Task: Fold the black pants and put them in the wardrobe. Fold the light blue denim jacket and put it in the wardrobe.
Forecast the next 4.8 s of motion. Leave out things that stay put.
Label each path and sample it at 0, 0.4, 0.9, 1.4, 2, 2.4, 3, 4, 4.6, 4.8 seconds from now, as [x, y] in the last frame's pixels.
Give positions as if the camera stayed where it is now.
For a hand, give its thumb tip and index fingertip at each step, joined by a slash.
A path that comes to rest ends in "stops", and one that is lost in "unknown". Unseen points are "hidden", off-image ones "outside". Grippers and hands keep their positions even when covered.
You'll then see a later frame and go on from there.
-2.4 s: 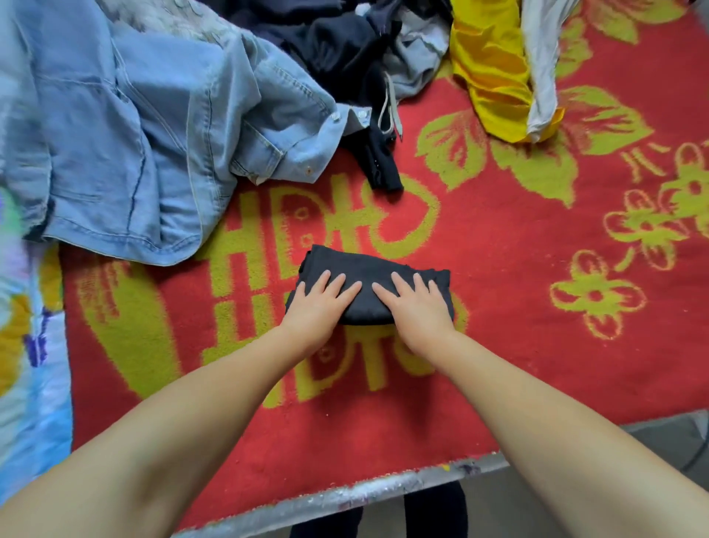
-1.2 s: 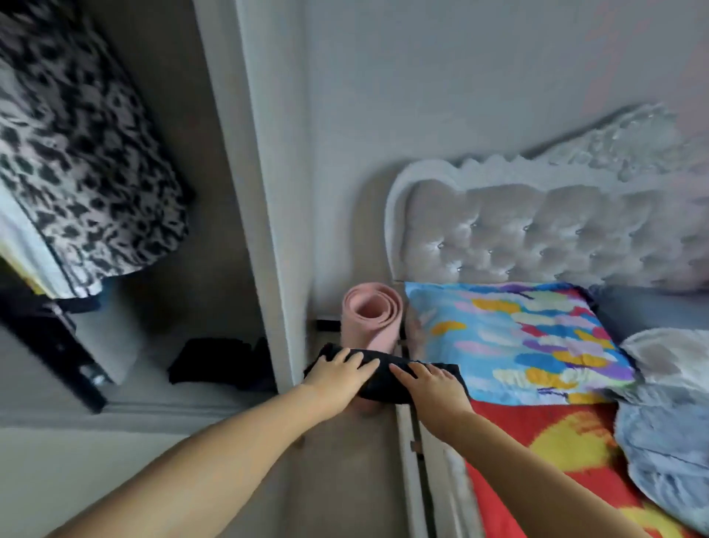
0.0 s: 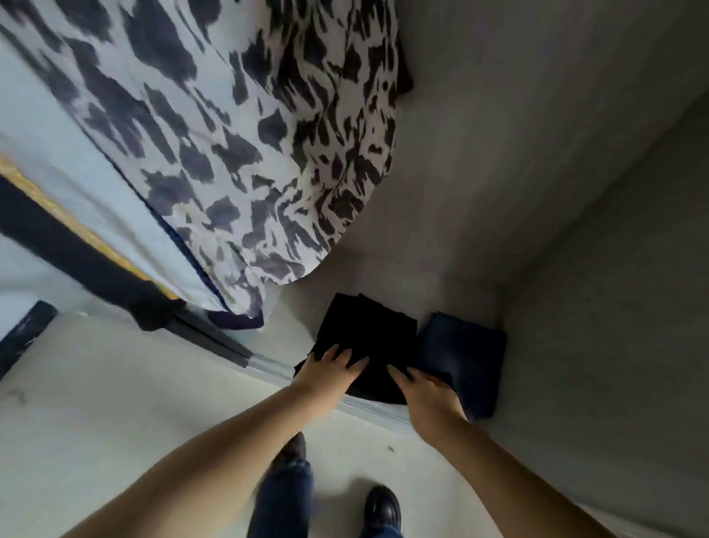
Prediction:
folded black pants: [374, 377] [377, 329] [371, 338] [371, 338] [371, 338] hidden hidden hidden hidden hidden
left hand: [329, 382]/[364, 348] [349, 328]/[372, 306] [355, 357]/[372, 334] [436, 306]/[435, 299] [601, 337]/[599, 332] outside unknown
right hand: [416, 397]/[390, 357] [395, 337]/[389, 311] [379, 356]/[387, 340] [453, 311]/[456, 306] [661, 403]/[677, 385] outside unknown

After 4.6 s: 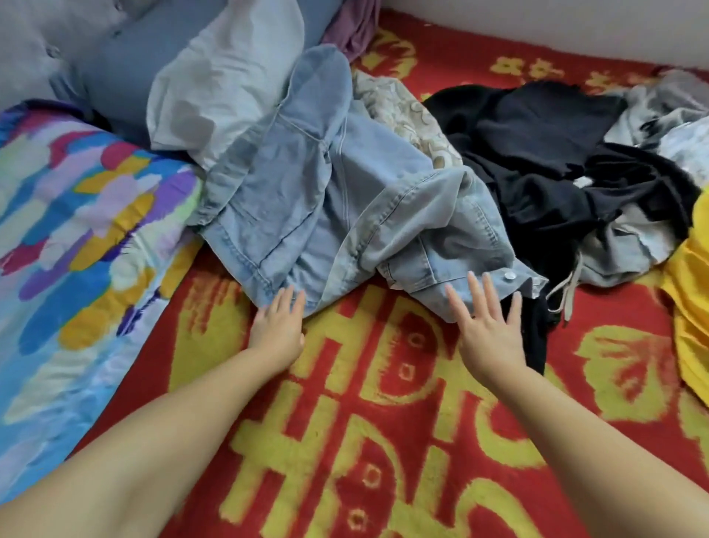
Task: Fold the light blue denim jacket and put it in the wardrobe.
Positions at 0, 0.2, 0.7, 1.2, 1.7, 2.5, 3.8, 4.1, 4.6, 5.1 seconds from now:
light blue denim jacket: [354, 200] [354, 204] [332, 288] outside outside [374, 521] hidden hidden hidden hidden
left hand: [300, 329]/[298, 286] [279, 301]/[287, 286] [321, 398]/[300, 411] outside [344, 371]/[352, 370] [365, 354]/[392, 337] unknown
right hand: [475, 331]/[452, 280] [476, 301]/[462, 277] [381, 434]/[388, 435] outside [425, 474]/[426, 435] [400, 425]/[404, 400] unknown

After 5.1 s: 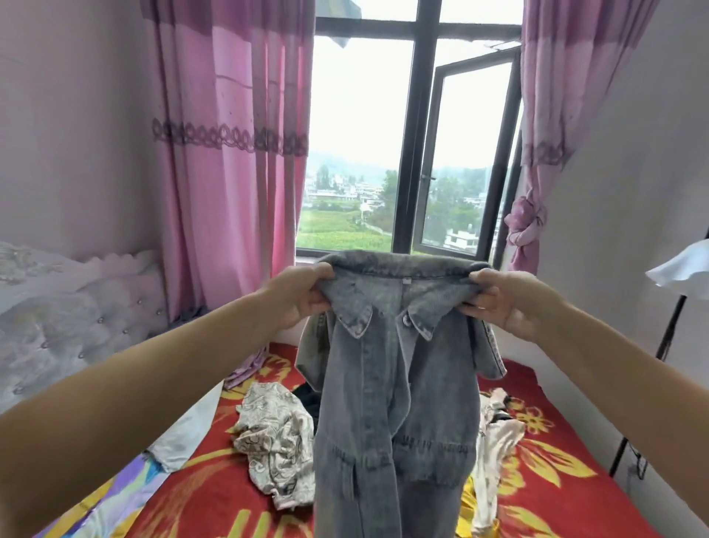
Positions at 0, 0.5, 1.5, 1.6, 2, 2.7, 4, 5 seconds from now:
light blue denim jacket: [399, 399] [381, 368] [406, 397] [410, 396] [387, 410] [331, 389] [286, 409] [283, 410]
left hand: [337, 278]/[338, 275] [301, 229]/[307, 235] [305, 267]/[307, 271] [296, 280]/[304, 278] [321, 318]/[315, 327] [343, 275]/[346, 276] [283, 301]/[301, 279] [278, 306]/[292, 291]
right hand: [465, 279]/[462, 276] [473, 233]/[468, 230] [439, 281]/[433, 254] [441, 290]/[455, 286] [427, 297]/[445, 307] [361, 303]/[349, 269] [356, 371]/[333, 401] [337, 401]/[302, 449]

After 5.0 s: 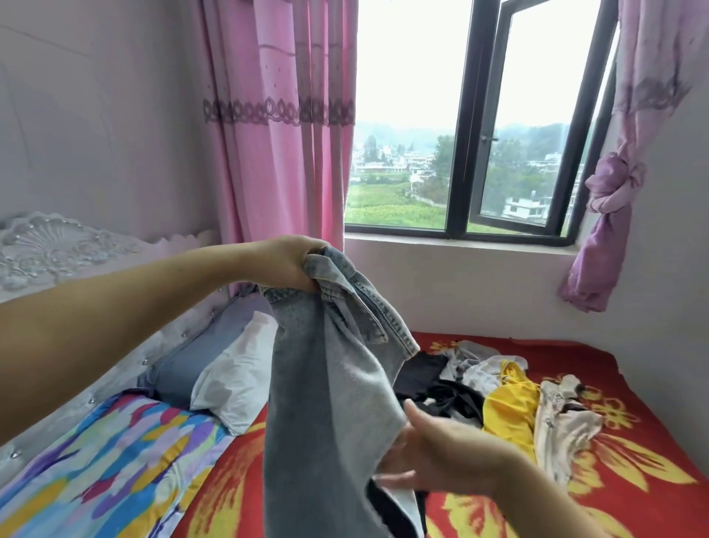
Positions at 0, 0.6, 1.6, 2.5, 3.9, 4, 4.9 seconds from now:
light blue denim jacket: [332, 405] [340, 405] [330, 351] outside outside outside outside
left hand: [325, 290]/[340, 273] [307, 278]/[322, 257] [265, 241]/[274, 232] outside [305, 429]/[299, 422] [309, 433]/[301, 419] outside
right hand: [392, 400]/[354, 447] [409, 380]/[393, 388] [351, 244]/[344, 246] outside outside outside outside

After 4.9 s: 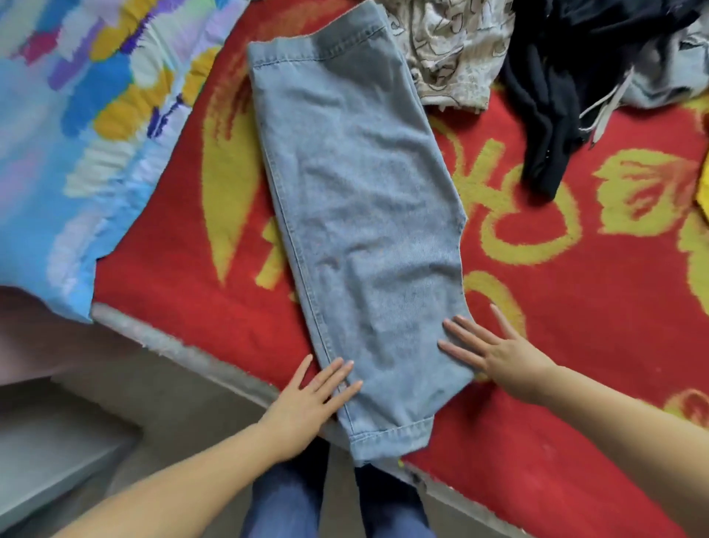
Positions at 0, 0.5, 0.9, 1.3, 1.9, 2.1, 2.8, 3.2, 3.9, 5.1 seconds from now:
light blue denim jacket: [360, 233] [368, 234] [356, 188] [352, 178] [365, 266] [364, 283] [356, 255] [356, 255] [314, 250] outside
left hand: [298, 428]/[352, 376] [347, 392]/[369, 368] [293, 230]/[297, 238] [357, 327]/[340, 268] [324, 367]/[356, 372] [297, 307]/[322, 307] [322, 228]/[305, 206] [348, 329]/[337, 276] [267, 293]/[286, 232] outside
right hand: [488, 367]/[437, 335] [456, 356]/[438, 355] [407, 202]/[410, 197] [417, 305]/[375, 267] [453, 296]/[448, 311] [436, 261]/[428, 268] [371, 229]/[370, 198] [420, 348]/[385, 291] [360, 260]/[310, 226] outside

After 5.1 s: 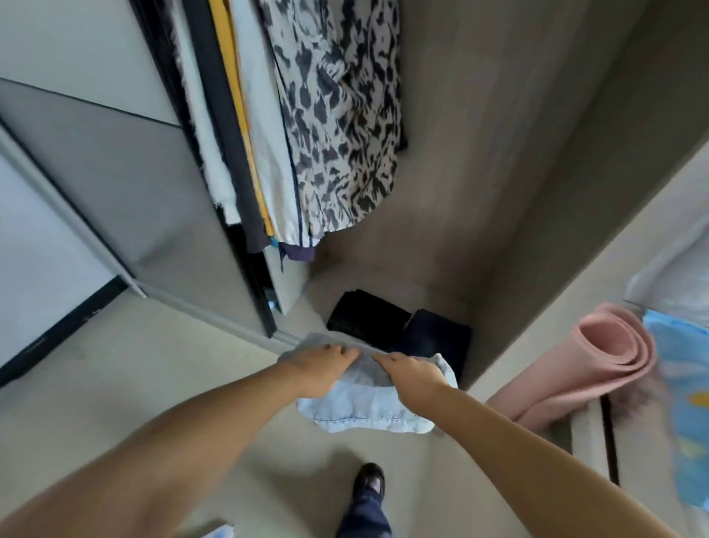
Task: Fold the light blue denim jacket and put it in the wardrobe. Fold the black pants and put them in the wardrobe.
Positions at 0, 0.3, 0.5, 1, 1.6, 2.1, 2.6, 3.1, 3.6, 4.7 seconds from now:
light blue denim jacket: [368, 388] [367, 331] [371, 305] [380, 279] [366, 288] [366, 288] [366, 288] hidden hidden hidden
left hand: [329, 365]/[355, 344] [341, 315]/[361, 304] [350, 291]/[367, 286] [364, 288]/[371, 285] [345, 325]/[361, 307] [380, 288]/[382, 290] [453, 316]/[450, 321] outside outside outside
right hand: [408, 379]/[374, 344] [398, 333]/[376, 306] [396, 304]/[380, 286] [389, 301]/[385, 284] [368, 330]/[369, 312] [401, 305]/[403, 306] [483, 338]/[486, 347] outside unknown

